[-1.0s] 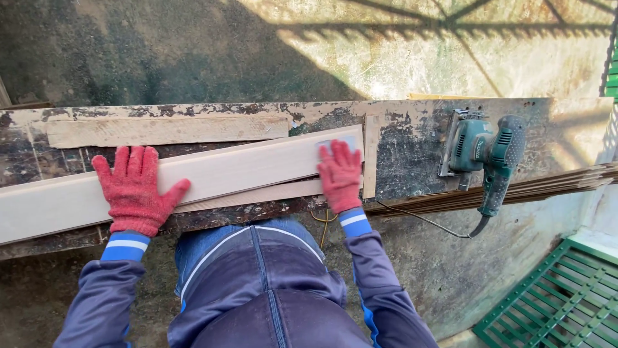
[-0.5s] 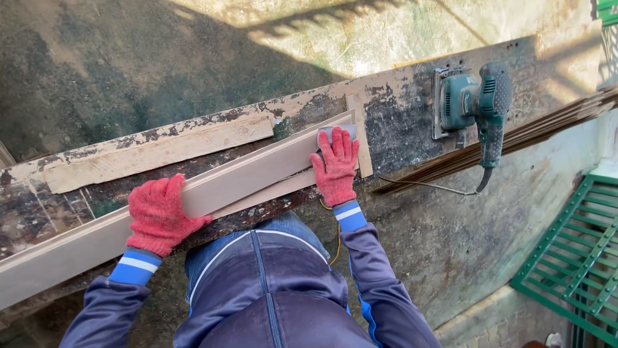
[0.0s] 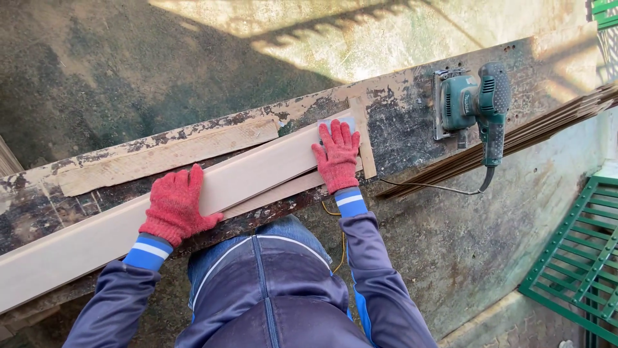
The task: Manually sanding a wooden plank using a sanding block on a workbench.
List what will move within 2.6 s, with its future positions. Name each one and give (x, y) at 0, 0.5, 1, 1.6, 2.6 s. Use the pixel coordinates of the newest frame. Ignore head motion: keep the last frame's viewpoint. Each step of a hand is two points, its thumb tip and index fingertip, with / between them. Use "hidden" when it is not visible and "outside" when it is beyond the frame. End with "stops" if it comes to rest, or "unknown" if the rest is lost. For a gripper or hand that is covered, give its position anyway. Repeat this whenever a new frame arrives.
long pale wooden plank: (188, 200) (198, 197) (209, 196) stops
small blue-grey sanding block: (337, 128) (340, 121) (291, 154) (286, 160) (343, 157)
left hand: (217, 211)/(197, 165) (224, 212)/(208, 167) (207, 176)/(173, 149) (204, 176)/(168, 152) (202, 174)/(168, 153)
right hand: (312, 146)/(320, 127) (315, 139)/(323, 122) (277, 179)/(282, 150) (279, 179)/(280, 153) (333, 170)/(338, 149)

